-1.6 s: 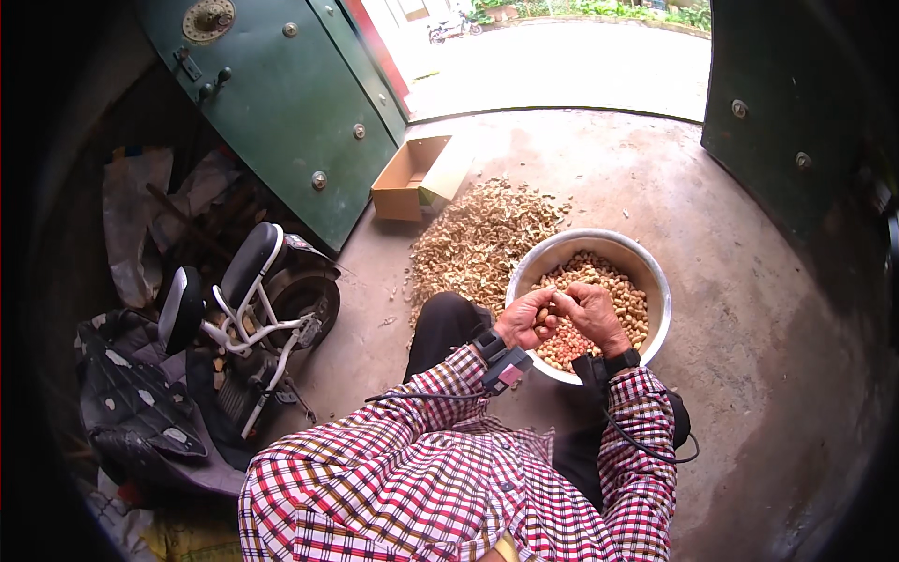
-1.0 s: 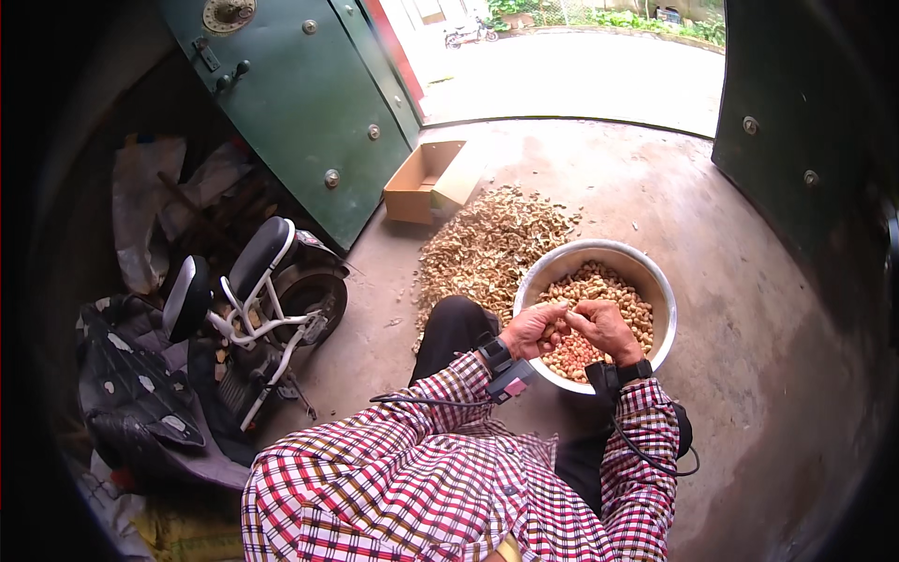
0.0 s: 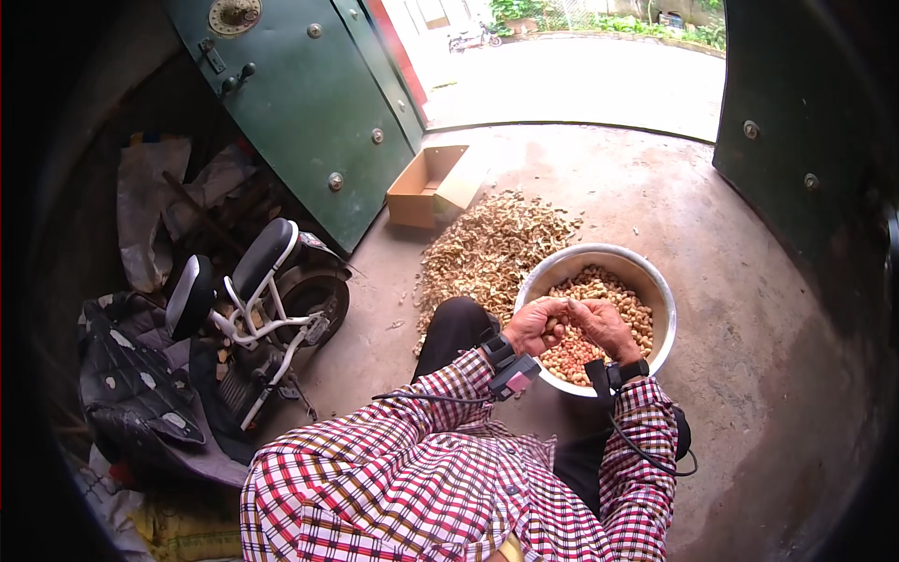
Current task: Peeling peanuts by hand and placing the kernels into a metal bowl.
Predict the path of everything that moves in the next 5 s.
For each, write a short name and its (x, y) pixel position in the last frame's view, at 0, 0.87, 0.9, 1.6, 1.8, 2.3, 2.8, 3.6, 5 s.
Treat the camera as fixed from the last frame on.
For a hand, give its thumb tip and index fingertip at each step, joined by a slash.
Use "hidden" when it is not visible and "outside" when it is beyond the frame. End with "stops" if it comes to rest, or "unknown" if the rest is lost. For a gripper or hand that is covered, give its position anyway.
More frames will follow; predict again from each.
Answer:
handful of unshelled peanuts: (553, 330) (555, 324) (554, 325) hidden hidden hidden (562, 322) (573, 337) (575, 334)
peanut pod: (570, 306) (571, 304) (571, 304) (576, 287) (573, 290) (578, 295) (604, 300) hidden hidden
left hand: (565, 301)/(566, 306) (567, 299)/(565, 300) (566, 299)/(564, 299) (569, 280)/(569, 280) (569, 281)/(571, 282) (572, 290)/(572, 295) (581, 302)/(585, 306) (591, 311)/(599, 319) (581, 298)/(593, 320)
right hand: (573, 301)/(564, 318) (578, 301)/(573, 320) (577, 301)/(573, 320) (584, 278)/(576, 298) (582, 284)/(575, 301) (586, 291)/(577, 303) (611, 295)/(599, 305) (593, 319)/(601, 309) (589, 319)/(593, 319)

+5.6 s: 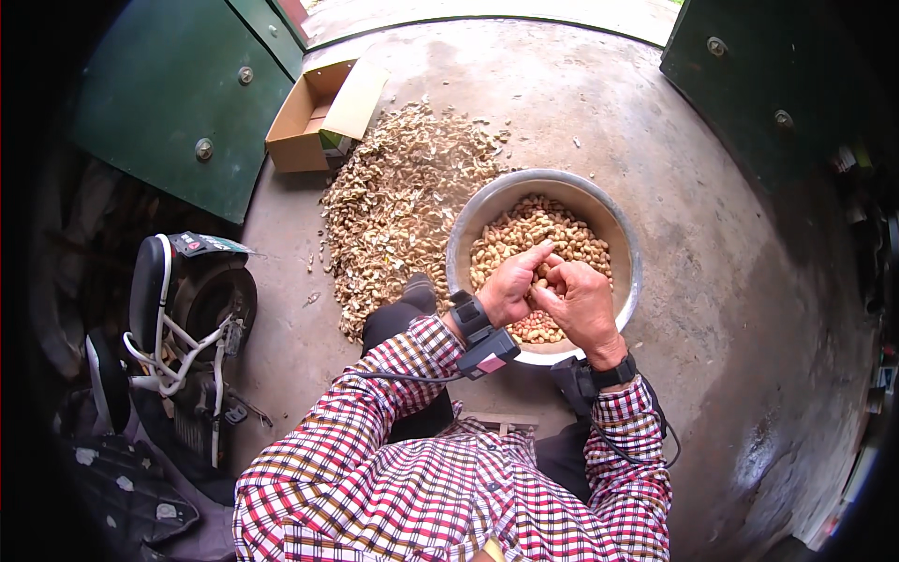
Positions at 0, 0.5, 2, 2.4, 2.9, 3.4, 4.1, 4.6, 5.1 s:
left hand: (547, 244)/(561, 258) (554, 249)/(560, 258) (559, 258)/(560, 260) (563, 263)/(564, 265) (560, 262)/(564, 264) (560, 263)/(561, 265) (560, 283)/(560, 273) (558, 270)/(561, 268) (562, 274)/(564, 272)
right hand: (540, 287)/(554, 283) (567, 261)/(572, 262) (569, 258)/(567, 256) (570, 256)/(564, 256) (569, 258)/(564, 258) (550, 272)/(549, 272) (543, 283)/(542, 266) stops

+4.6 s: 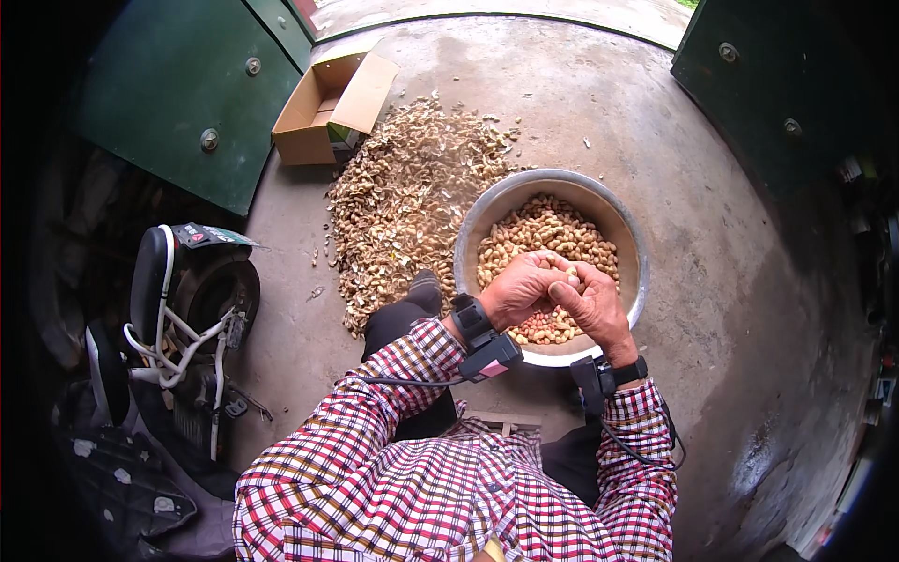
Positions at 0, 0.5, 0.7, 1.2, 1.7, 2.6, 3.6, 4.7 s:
peanut pod: (572, 275) (573, 277) (573, 276) (577, 272) (588, 273) stops
right hand: (554, 289)/(553, 273) (557, 289)/(554, 268) (557, 289)/(554, 269) (562, 281)/(561, 272) (595, 260)/(589, 276) (598, 262)/(595, 278) (589, 268)/(596, 285) (593, 273)/(602, 290)

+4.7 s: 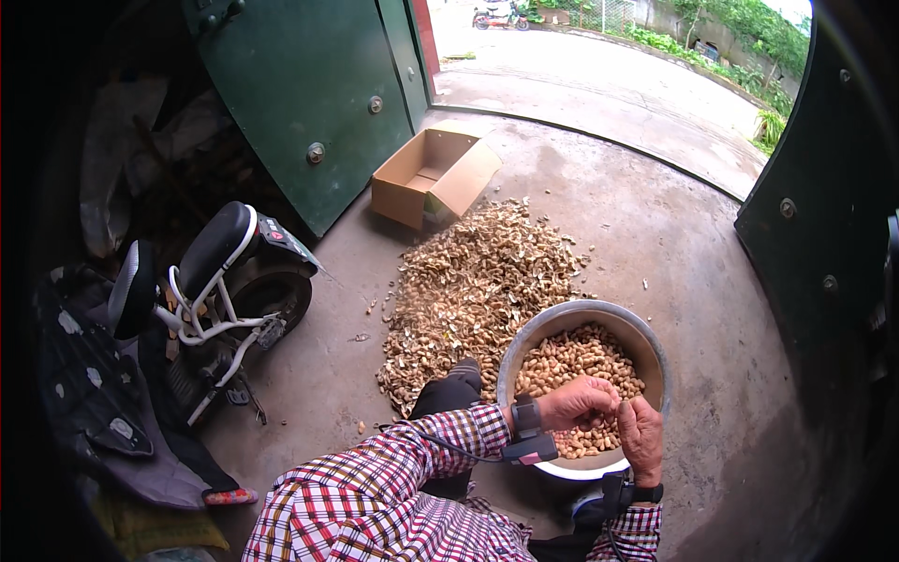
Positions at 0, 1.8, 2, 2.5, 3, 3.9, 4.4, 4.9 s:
right hand: (623, 402)/(625, 418) (620, 402)/(619, 420) (621, 401)/(622, 420) (626, 399)/(622, 418) (629, 396)/(623, 412) (602, 402)/(617, 409) (601, 404)/(615, 407) (599, 407)/(601, 389)

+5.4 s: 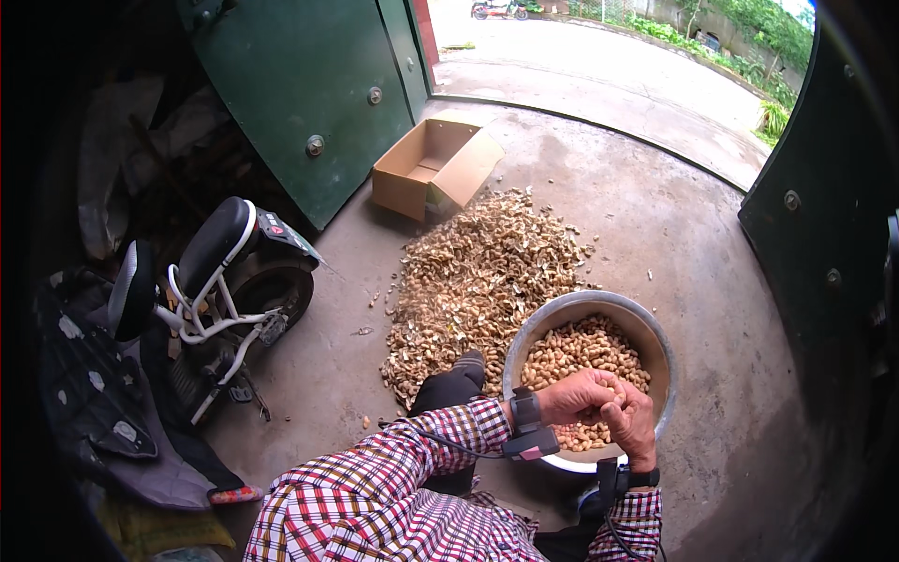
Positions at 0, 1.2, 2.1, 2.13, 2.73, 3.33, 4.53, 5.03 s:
peanut pod: (620, 396) (622, 400) (620, 402) (620, 402) (620, 396) (621, 377) (620, 387) (619, 389)
left hand: (619, 399)/(619, 400) (620, 406)/(621, 405) (616, 407)/(619, 407) (616, 407)/(618, 407) (620, 399)/(621, 402) (620, 376)/(620, 373) (619, 385)/(621, 381) (619, 388)/(621, 383)
right hand: (606, 406)/(604, 385) (607, 410)/(606, 383) (605, 412)/(604, 382) (605, 412)/(603, 382) (605, 399)/(603, 382) (653, 371)/(633, 372) (628, 386)/(621, 392) (625, 388)/(620, 393)

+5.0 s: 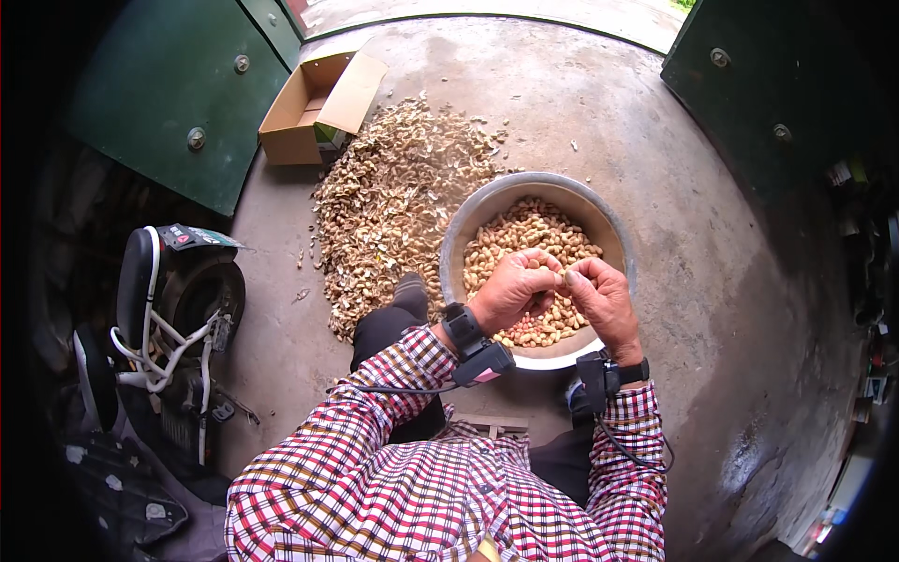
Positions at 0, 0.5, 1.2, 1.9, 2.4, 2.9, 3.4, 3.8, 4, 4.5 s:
left hand: (562, 276)/(563, 270) (564, 279)/(562, 271) (562, 280)/(563, 272) (562, 293)/(562, 289) (566, 289)/(565, 284) (572, 278)/(565, 269) stops
right hand: (570, 274)/(566, 281) (571, 274)/(567, 283) (546, 296)/(548, 272) (542, 307)/(538, 272) (550, 287)/(544, 273) (581, 261)/(572, 278) (582, 263)/(572, 279) stops

